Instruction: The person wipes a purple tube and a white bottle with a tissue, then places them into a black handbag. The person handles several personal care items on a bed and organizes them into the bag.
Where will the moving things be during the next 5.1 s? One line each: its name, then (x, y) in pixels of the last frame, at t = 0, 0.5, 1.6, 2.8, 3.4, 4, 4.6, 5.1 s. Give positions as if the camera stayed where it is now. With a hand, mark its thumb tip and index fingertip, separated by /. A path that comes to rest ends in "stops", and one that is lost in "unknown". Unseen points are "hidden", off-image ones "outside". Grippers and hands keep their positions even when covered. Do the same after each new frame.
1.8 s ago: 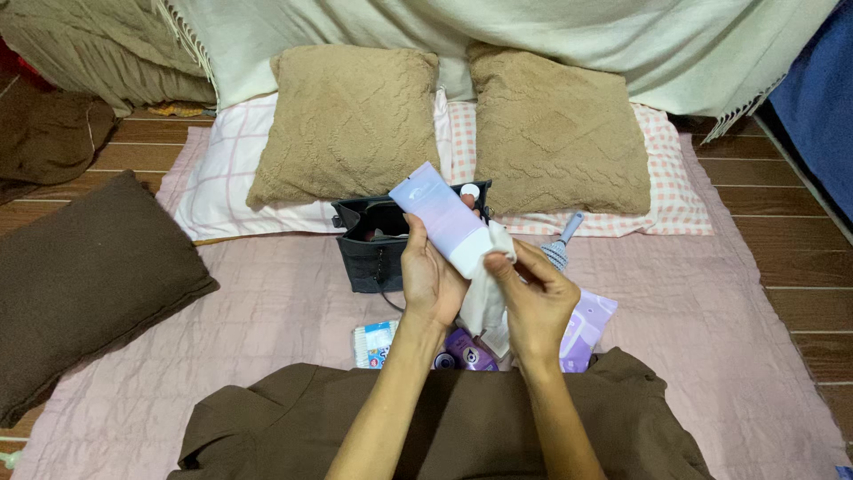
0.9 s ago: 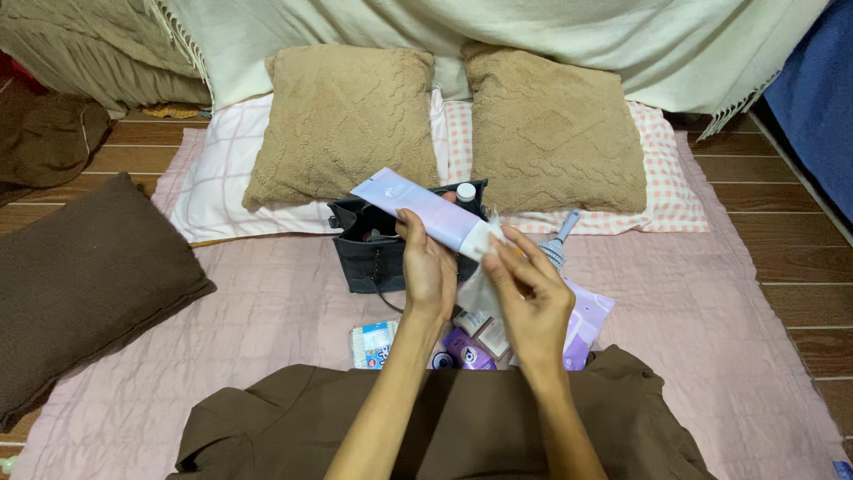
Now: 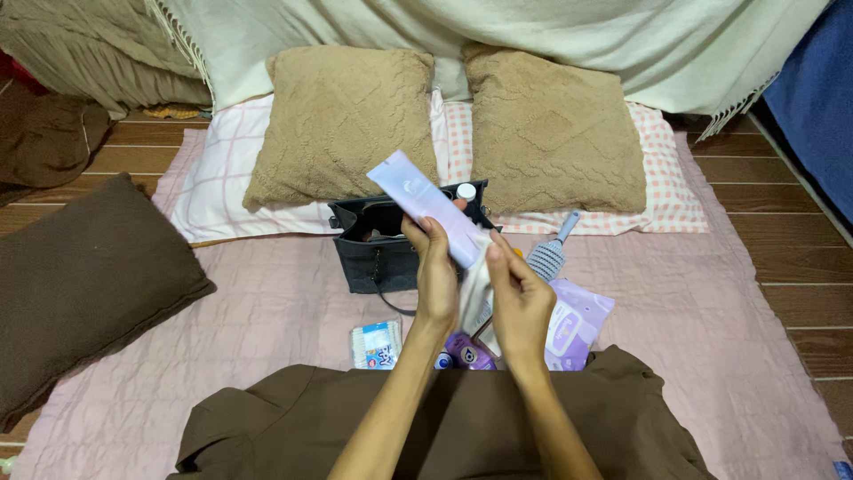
purple tube with white cap: (432, 211) (459, 211) (475, 243) (463, 232) (466, 258) (476, 250) (466, 245) (466, 238)
white tissue: (477, 283) (488, 307) (471, 215) (431, 272) (448, 196) (489, 168) (474, 196) (458, 271)
left hand: (420, 218)/(430, 201) (445, 215)/(460, 199) (443, 226)/(480, 212) (413, 222)/(465, 217) (419, 230)/(467, 211) (416, 233)/(481, 222) (402, 226)/(466, 208) (401, 226)/(467, 219)
right hand: (493, 256)/(497, 240) (495, 268)/(477, 267) (468, 253)/(485, 197) (427, 316)/(439, 258) (443, 236)/(454, 180) (503, 174)/(496, 167) (478, 219)/(483, 200) (454, 274)/(456, 236)

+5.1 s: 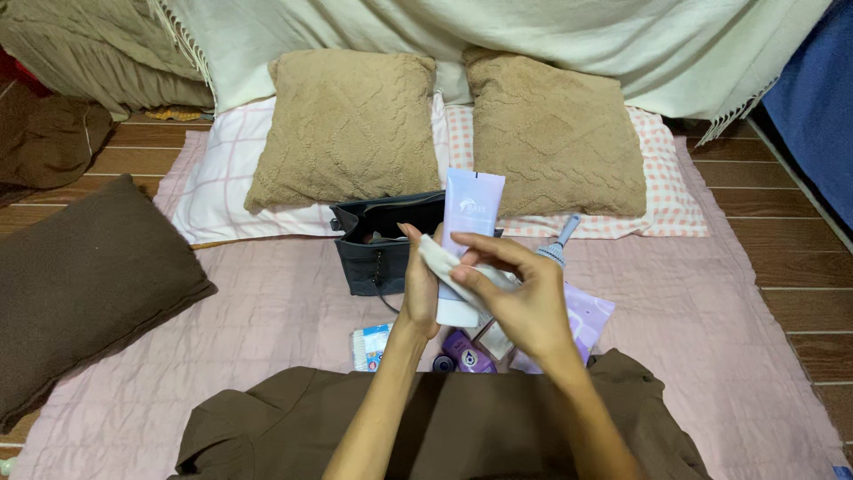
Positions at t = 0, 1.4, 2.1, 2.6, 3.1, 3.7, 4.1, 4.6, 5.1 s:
purple tube with white cap: (468, 240) (458, 245) (439, 233) (423, 235) (436, 230) (477, 251) (481, 240) (467, 253) (467, 248)
white tissue: (460, 273) (477, 180) (480, 259) (486, 258) (456, 280) (486, 246) (513, 231) (522, 239) (533, 252)
left hand: (403, 228)/(468, 222) (426, 227)/(467, 215) (473, 245)/(450, 207) (452, 237)/(432, 209) (397, 226)/(441, 212) (442, 239)/(453, 210) (462, 252)/(455, 238) (460, 249)/(456, 235) (449, 246)/(445, 233)
right hand: (456, 276)/(458, 238) (480, 205)/(497, 162) (491, 260)/(502, 231) (503, 265)/(504, 257) (471, 255)/(459, 255) (500, 205)/(489, 205) (534, 197)/(522, 203) (520, 202)/(519, 213) (518, 222)/(517, 203)

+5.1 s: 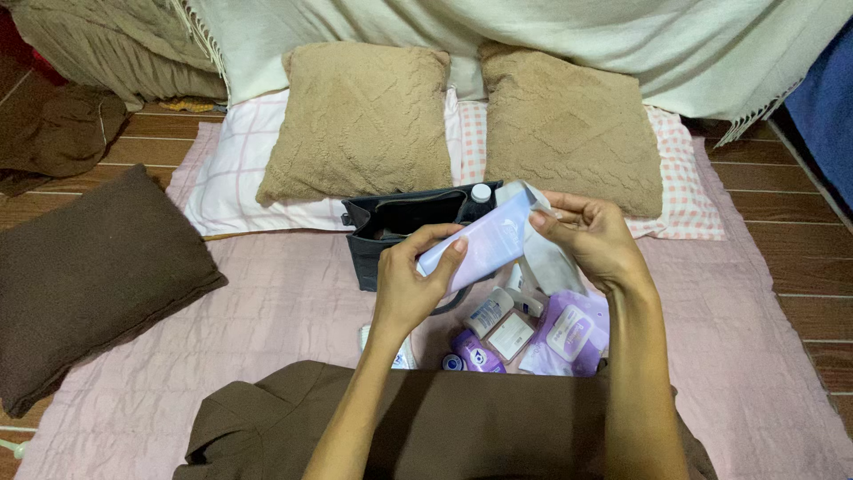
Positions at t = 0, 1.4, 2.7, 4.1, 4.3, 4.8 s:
purple tube with white cap: (480, 245) (485, 227) (482, 210) (506, 227) (505, 225) (498, 208)
white tissue: (546, 251) (513, 256) (498, 253) (528, 214) (521, 225) (503, 249)
right hand: (532, 220)/(532, 200) (529, 218)/(518, 226) (506, 221)/(495, 218) (562, 181)/(534, 191) (541, 192)/(518, 204) (500, 242)/(487, 235)

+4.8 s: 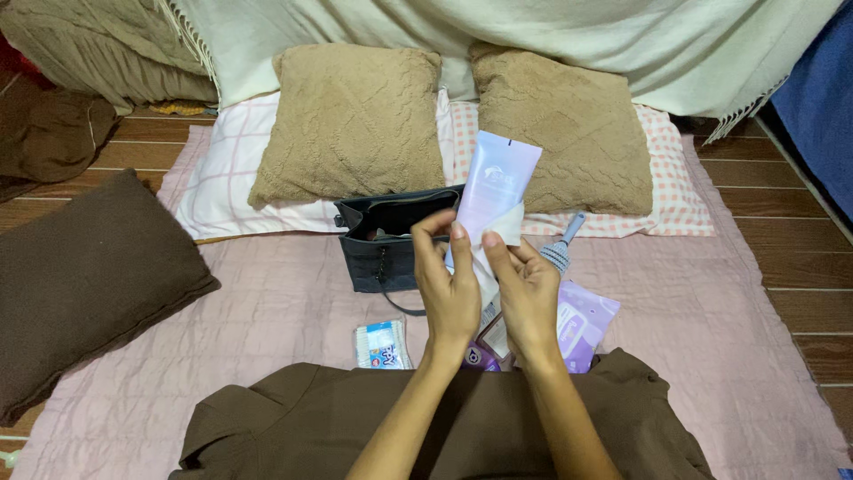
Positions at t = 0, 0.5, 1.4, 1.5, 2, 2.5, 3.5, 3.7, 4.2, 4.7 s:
purple tube with white cap: (490, 205) (512, 223) (507, 202) (504, 204) (509, 215) (509, 230) (493, 191) (487, 185) (499, 187) (502, 212)
white tissue: (496, 247) (512, 235) (512, 224) (509, 224) (531, 212) (555, 209) (514, 211) (501, 226) (503, 226) (547, 196)
left hand: (457, 229)/(454, 220) (477, 234)/(475, 230) (455, 228)/(485, 229) (452, 226)/(481, 232) (464, 230)/(479, 242) (469, 240)/(478, 249) (444, 216)/(466, 227) (438, 213)/(463, 222) (452, 212)/(470, 223) (457, 223)/(469, 237)
right hand: (493, 240)/(480, 233) (554, 189)/(519, 206) (497, 217)/(514, 186) (496, 222)/(509, 193) (546, 179)/(534, 187) (553, 175)/(548, 181) (525, 180)/(507, 194) (500, 199)/(485, 213) (510, 189)/(495, 197) (562, 164)/(549, 170)

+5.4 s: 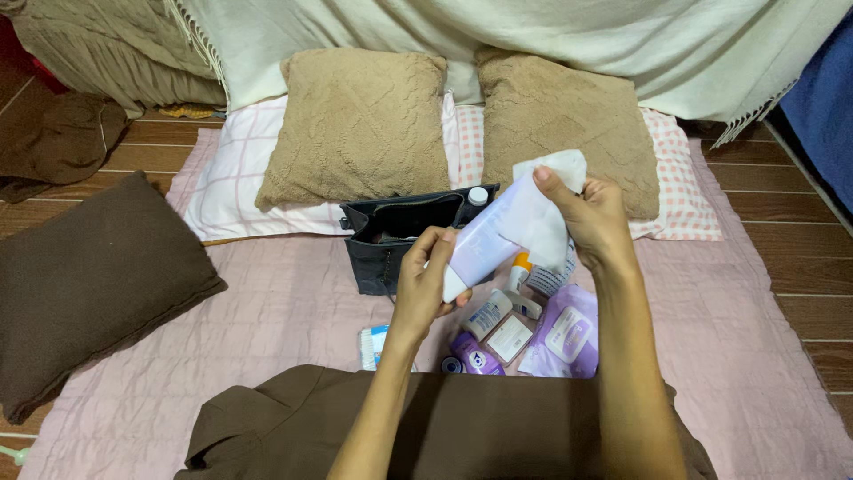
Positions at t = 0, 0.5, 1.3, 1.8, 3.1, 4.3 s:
purple tube with white cap: (493, 235) (489, 213) (496, 200) (509, 224) (495, 217) (501, 226)
white tissue: (544, 208) (541, 201) (492, 240) (534, 199) (516, 193) (525, 156)
left hand: (449, 234)/(466, 244) (437, 224)/(464, 231) (450, 218)/(465, 231) (467, 240)/(480, 249) (450, 235)/(470, 238) (470, 235)/(486, 228)
right hand: (540, 175)/(534, 183) (555, 170)/(530, 179) (486, 213)/(480, 217) (558, 163)/(534, 181) (523, 208)/(526, 183) (525, 194)/(530, 165)

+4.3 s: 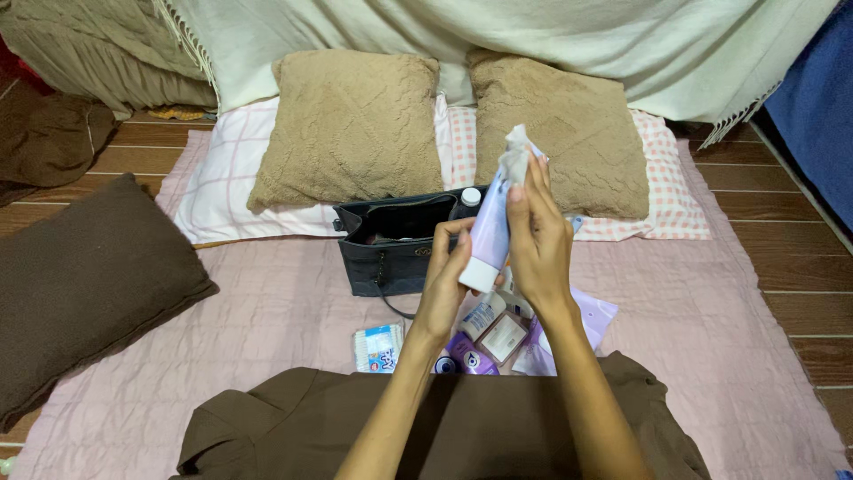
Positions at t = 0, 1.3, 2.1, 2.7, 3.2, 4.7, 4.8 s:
purple tube with white cap: (494, 223) (478, 199) (445, 183) (443, 190) (448, 191) (436, 194) (438, 194)
white tissue: (517, 153) (511, 203) (467, 268) (489, 276) (495, 280) (489, 242) (489, 262)
left hand: (464, 232)/(480, 225) (500, 242)/(457, 190) (423, 213)/(430, 185) (437, 214)/(438, 190) (442, 219)/(439, 189) stops
right hand: (518, 191)/(522, 162) (515, 198)/(516, 179) (477, 248)/(483, 234) (499, 233)/(493, 220) (509, 229)/(500, 233) (503, 232)/(506, 217) (508, 229)/(507, 221)

